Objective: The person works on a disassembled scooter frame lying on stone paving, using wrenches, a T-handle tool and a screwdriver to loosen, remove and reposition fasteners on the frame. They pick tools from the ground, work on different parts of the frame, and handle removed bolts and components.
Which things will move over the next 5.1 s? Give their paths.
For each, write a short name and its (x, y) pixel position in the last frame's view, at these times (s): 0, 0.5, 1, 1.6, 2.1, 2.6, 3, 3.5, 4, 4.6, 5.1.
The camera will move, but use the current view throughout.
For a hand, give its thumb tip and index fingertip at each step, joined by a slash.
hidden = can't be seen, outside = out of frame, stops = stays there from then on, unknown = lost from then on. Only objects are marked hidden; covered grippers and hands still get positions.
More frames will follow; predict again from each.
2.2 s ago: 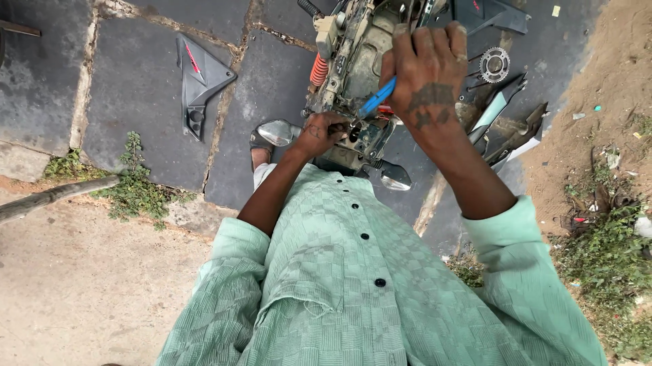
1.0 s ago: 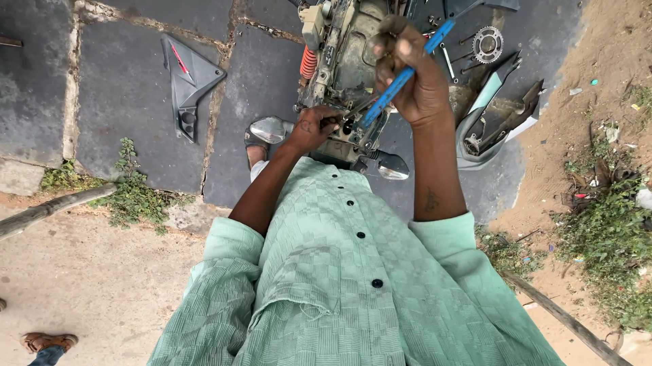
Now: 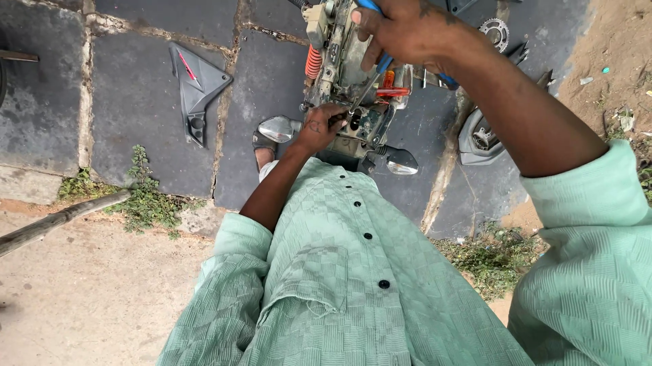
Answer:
blue T-handle socket wrench: (387, 59) (416, 63) (414, 44) (383, 46) (376, 54) (396, 49) (402, 60) (399, 58) (399, 61) (408, 47) (405, 47)
left hand: (344, 123)/(348, 109) (336, 124)/(348, 110) (337, 123)/(348, 108) (342, 122)/(345, 108) (338, 122)/(347, 105) (344, 125)/(349, 105) outside outside/(418, 8) (438, 48)/outside (427, 86)/(396, 24) (386, 71)/(385, 38)
right hand: (361, 15)/(364, 19) (468, 18)/(440, 33) (450, 21)/(421, 14) (363, 50)/(402, 27) (350, 54)/(352, 63) (379, 14)/outside (408, 38)/(387, 58) (408, 76)/(389, 31) (389, 52)/(395, 25) (385, 67)/(406, 29) (383, 52)/(413, 42)

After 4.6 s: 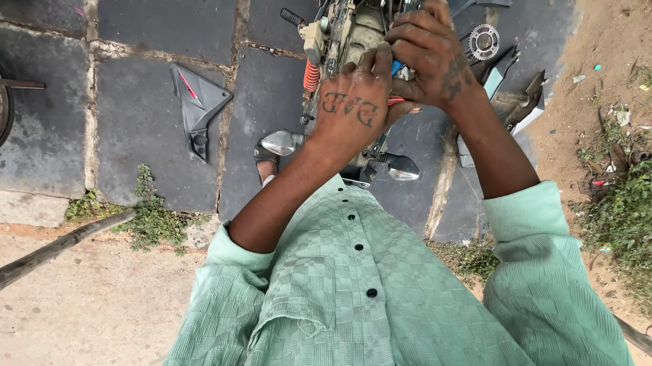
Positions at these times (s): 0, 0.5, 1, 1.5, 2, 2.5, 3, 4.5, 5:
blue T-handle socket wrench: (395, 68) (393, 67) (387, 68) (386, 68) (385, 69) (394, 76) (421, 86) (460, 64) (453, 59)
left hand: (416, 104)/(381, 48) (377, 89)/(373, 59) (362, 77)/(363, 62) (367, 75)/(363, 60) (366, 81)/(362, 62) (360, 132)/(367, 118) (365, 129)/(376, 119) (461, 127)/(443, 60) (426, 87)/(418, 64)
right hand: (374, 88)/(392, 51) (373, 72)/(401, 61) (366, 87)/(397, 59) (363, 83)/(399, 66) (370, 86)/(394, 62) (389, 79)/(405, 65) (418, 89)/(432, 75) (456, 66)/(460, 46) (436, 73)/(468, 64)

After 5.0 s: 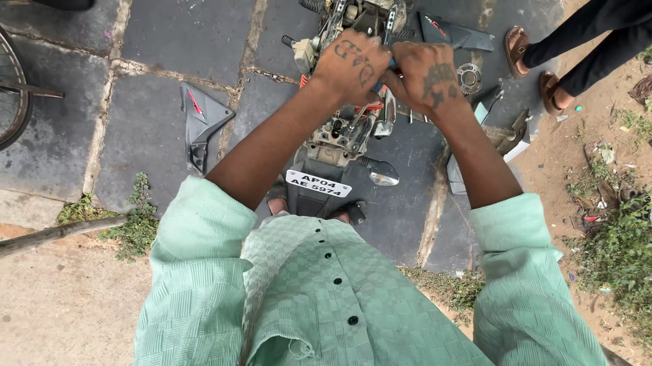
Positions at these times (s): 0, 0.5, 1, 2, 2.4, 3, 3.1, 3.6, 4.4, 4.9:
blue T-handle socket wrench: (392, 64) (389, 65) (382, 63) (379, 61) (365, 55) (332, 59) (333, 57) (342, 63) (359, 58) (384, 44)
left hand: (375, 92)/(365, 70) (409, 36)/(368, 49) outside/(355, 21) (397, 12)/(378, 22) (330, 21)/(331, 38) (291, 119)/(294, 116) (291, 121)/(289, 120) (294, 125)/(287, 132) (296, 121)/(290, 129) (293, 118)/(291, 127)
right hand: (376, 74)/(403, 67) (380, 81)/(403, 83) (382, 92)/(371, 79) (372, 84)/(373, 73) (360, 74)/(364, 58) (336, 81)/(351, 53) (338, 77)/(358, 49) (339, 77)/(356, 52) (358, 53)/(370, 54) (389, 27)/(400, 47)

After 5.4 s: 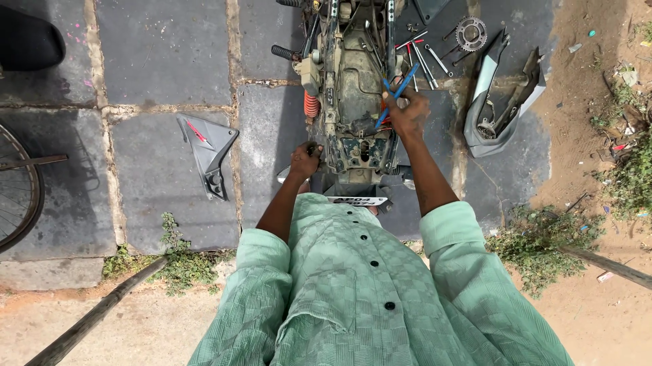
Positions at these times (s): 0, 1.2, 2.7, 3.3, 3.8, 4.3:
blue T-handle socket wrench: (394, 95) (411, 112) (355, 148) (356, 148) (361, 153) (399, 181)
yellow T-wrench with red handle: (385, 103) (385, 103) (359, 145) (360, 144) (365, 139) (406, 160)
silver ring spanner: (374, 44) (374, 44) hidden (368, 83) (368, 138) (413, 143)
left hand: (322, 147)/(317, 145) (368, 136)/(364, 133) (371, 155)/(371, 156) (367, 143)/(370, 154) (373, 145)/(379, 146) (410, 170)/(410, 165)
right hand: (385, 96)/(393, 90) (408, 124)/(407, 125) (376, 79)/(381, 73) (376, 91)/(374, 88) (384, 183)/(382, 166) (409, 169)/(400, 176)

